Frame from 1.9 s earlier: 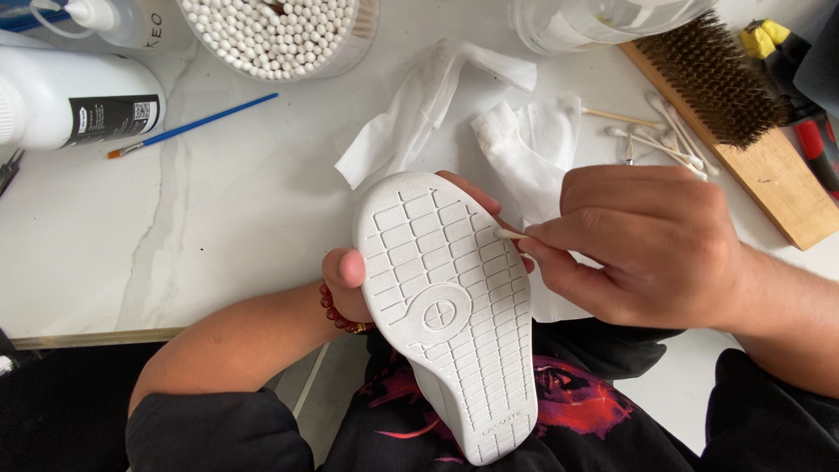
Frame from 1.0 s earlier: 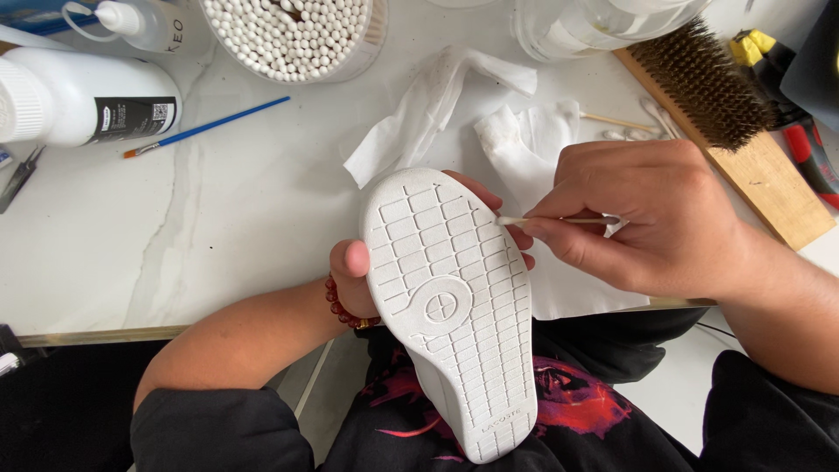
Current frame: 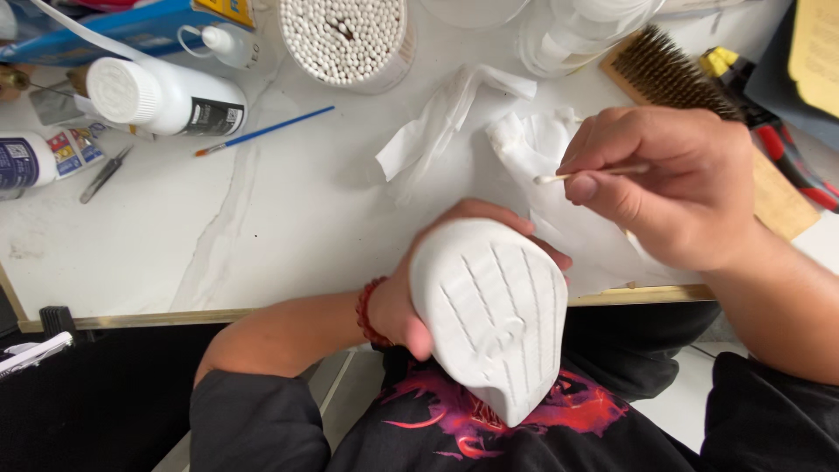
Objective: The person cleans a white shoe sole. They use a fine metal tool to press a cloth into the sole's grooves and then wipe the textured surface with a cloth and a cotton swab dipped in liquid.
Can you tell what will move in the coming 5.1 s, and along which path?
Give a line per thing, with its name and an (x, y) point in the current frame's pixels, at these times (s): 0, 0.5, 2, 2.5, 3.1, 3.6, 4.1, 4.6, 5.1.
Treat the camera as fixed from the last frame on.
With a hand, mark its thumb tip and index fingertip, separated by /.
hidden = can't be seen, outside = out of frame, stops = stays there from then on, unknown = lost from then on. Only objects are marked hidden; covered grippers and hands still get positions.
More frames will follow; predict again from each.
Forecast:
white sneaker: (490, 315) (492, 335) (492, 331) (488, 330) (485, 328) (482, 324) (479, 323) (481, 323) (484, 328)
wooden cotton swab: (593, 173) (565, 311) (538, 353) (534, 351) (535, 333) (529, 340) (532, 322) (545, 313) (536, 322)
left hand: (401, 335)/(528, 226) (472, 401)/(525, 266) (482, 410)/(520, 275) (480, 406)/(524, 274) (472, 400)/(522, 269) (468, 394)/(519, 269) (466, 386)/(518, 261) (463, 390)/(518, 262) (472, 400)/(519, 270)
right hand: (573, 183)/(578, 178) (543, 298)/(551, 290) (508, 344)/(531, 337) (507, 336)/(526, 327) (511, 328)/(528, 317) (508, 333)/(522, 325) (512, 315)/(525, 308) (520, 304)/(531, 302) (520, 318)/(530, 308)

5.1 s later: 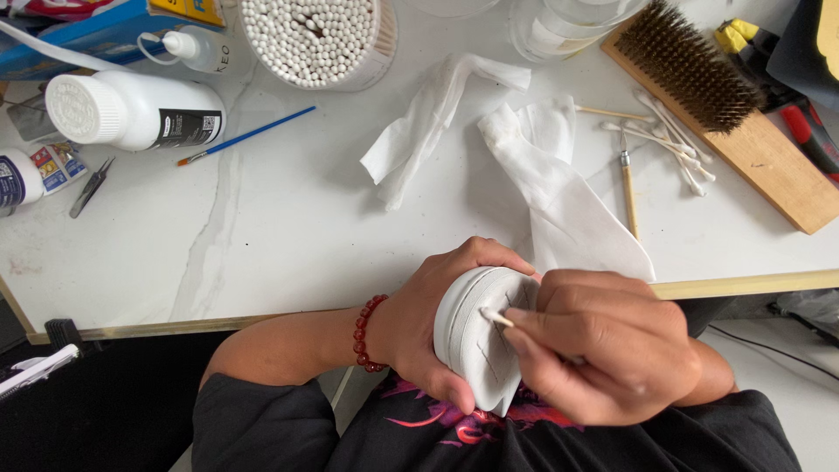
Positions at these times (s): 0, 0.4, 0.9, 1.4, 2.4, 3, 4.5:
wooden cotton swab: (531, 336) (529, 349) (524, 361) (529, 350) (522, 351) (525, 341) (581, 295)
left hand: (466, 413)/(521, 274) (478, 424)/(523, 276) (476, 408)/(524, 271) (476, 398)/(521, 267) (474, 397)/(522, 268) (471, 391)/(521, 265) (435, 343)/(515, 226)
right hand: (515, 330)/(525, 321) (506, 350)/(513, 328) (518, 369)/(509, 342) (522, 358)/(519, 341) (514, 361)/(506, 342) (511, 346)/(512, 332) (565, 292)/(570, 291)

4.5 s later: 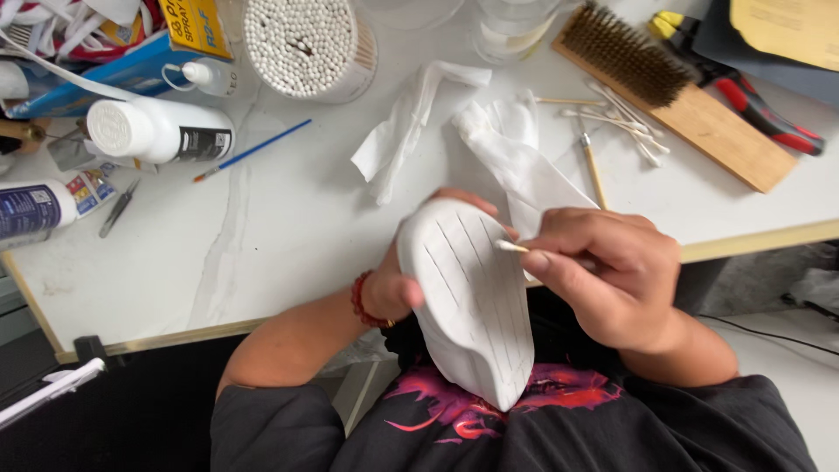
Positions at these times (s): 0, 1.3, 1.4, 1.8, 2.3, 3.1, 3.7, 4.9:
white sneaker: (469, 302) (463, 255) (465, 239) (466, 230) (466, 236) (469, 238) (479, 251) (477, 265)
wooden cotton swab: (547, 256) outside outside outside outside outside outside (591, 98)
left hand: (419, 301)/(491, 209) (360, 154)/(497, 149) (371, 146)/(492, 142) (377, 141)/(481, 136) (383, 142)/(484, 142) (393, 141)/(486, 145) (396, 173)/(488, 168) (390, 200)/(481, 181)
right hand: (532, 254)/(537, 253) outside outside outside outside outside outside (572, 102)/(574, 98)

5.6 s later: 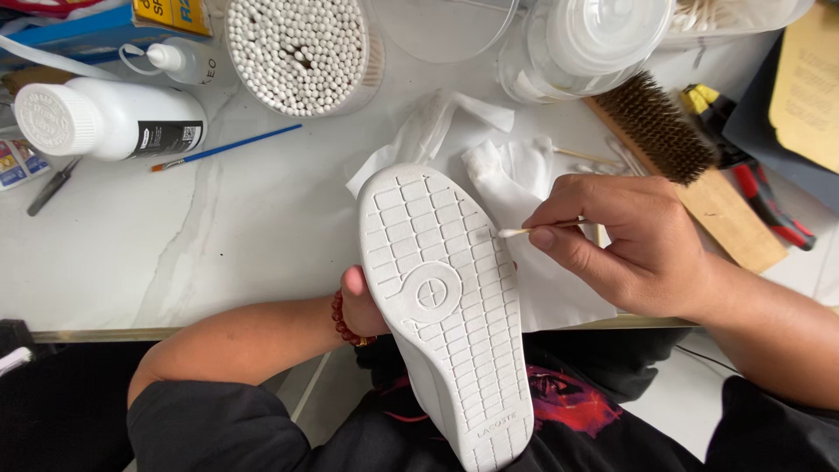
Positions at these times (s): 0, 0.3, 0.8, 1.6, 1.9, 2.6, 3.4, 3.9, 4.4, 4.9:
white sneaker: (448, 315) (448, 314) (445, 308) (450, 305) (449, 305) (447, 303) (451, 297) stops
wooden cotton swab: (547, 227) (534, 222) (534, 218) (545, 236) (543, 241) (547, 231) (539, 233) (537, 235) (533, 234) (537, 241)
left hand: (343, 272)/(471, 236) (343, 271)/(462, 234) (341, 268)/(451, 230) (348, 266)/(456, 234) (348, 265)/(457, 236) (345, 271)/(449, 234) (352, 261)/(461, 230) (355, 255)/(466, 232) (356, 257)/(472, 239) (357, 253)/(472, 235)
right hand: (541, 232)/(540, 228) (526, 231)/(524, 227) (529, 232)/(526, 229) (533, 236)/(538, 237) (536, 244)/(539, 243) (533, 235)/(542, 235) (528, 235)/(531, 223) (525, 236)/(532, 226) (519, 241)/(525, 230) (529, 239)/(529, 234)

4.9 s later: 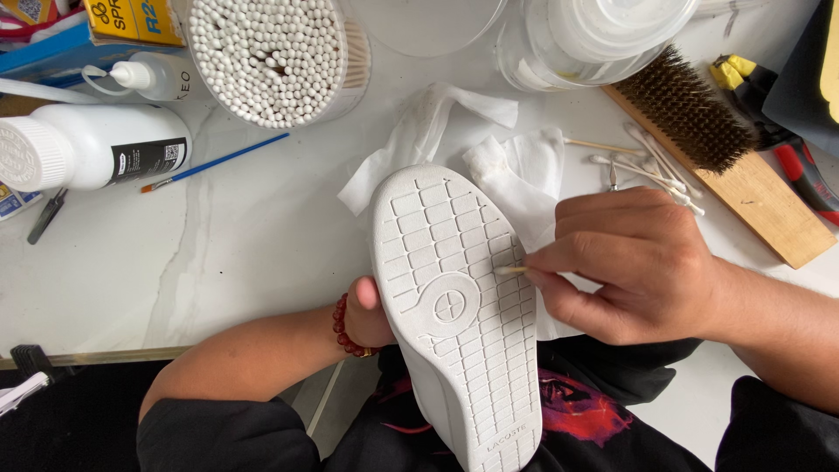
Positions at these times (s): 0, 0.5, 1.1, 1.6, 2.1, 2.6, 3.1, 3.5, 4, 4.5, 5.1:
white sneaker: (460, 319) (456, 320) (448, 319) (448, 320) (447, 320) (453, 322) (459, 323) (461, 323) (459, 325) (456, 323) (446, 342)
wooden cotton swab: (549, 269) (551, 262) (555, 252) (558, 247) (555, 242) (580, 234) (535, 290) (536, 281) (529, 291) (523, 271) (556, 297)
left hand: (355, 285)/(479, 247) (349, 288)/(466, 244) (336, 285)/(451, 240) (339, 288)/(445, 239) (338, 291)/(447, 241) (344, 291)/(457, 243) (364, 292)/(471, 253) (367, 291)/(472, 253) (362, 297)/(469, 256) (355, 292)/(469, 255) (369, 270)/(457, 244)
right hand: (540, 266)/(540, 262) (540, 267)/(543, 260) (542, 258)/(549, 256) (550, 252)/(553, 254) (546, 252)/(552, 258) (565, 236)/(576, 242) (522, 280)/(524, 268) (523, 281)/(525, 266) (520, 284)/(520, 265) (519, 273)/(520, 258) (547, 317)/(552, 304)

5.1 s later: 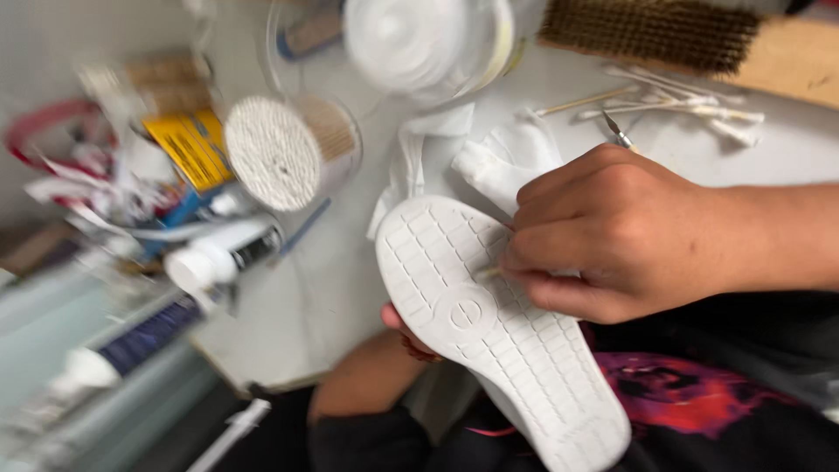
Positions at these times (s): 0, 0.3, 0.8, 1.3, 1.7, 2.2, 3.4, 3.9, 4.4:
white sneaker: (498, 328) (464, 328) (504, 312) (510, 291) (520, 290) (506, 288) (488, 283) stops
wooden cotton swab: (527, 265) (510, 284) (514, 275) (511, 251) (509, 233) (502, 226) (504, 234) (472, 217) (485, 233)
left hand: (390, 295)/(494, 234) (380, 317)/(481, 264) (431, 317)/(532, 243) (436, 301)/(532, 225) (457, 311)/(519, 233) (442, 298)/(523, 223) (422, 291)/(518, 212) (415, 299)/(513, 222) (417, 305)/(510, 223)
right hand: (524, 286)/(523, 273) (505, 286)/(491, 273) (508, 269)/(494, 270) (508, 244)/(484, 240) (500, 246)/(491, 238) (491, 234)/(490, 226) (506, 255)/(493, 237) (471, 240)/(469, 235) (478, 246)/(474, 236)

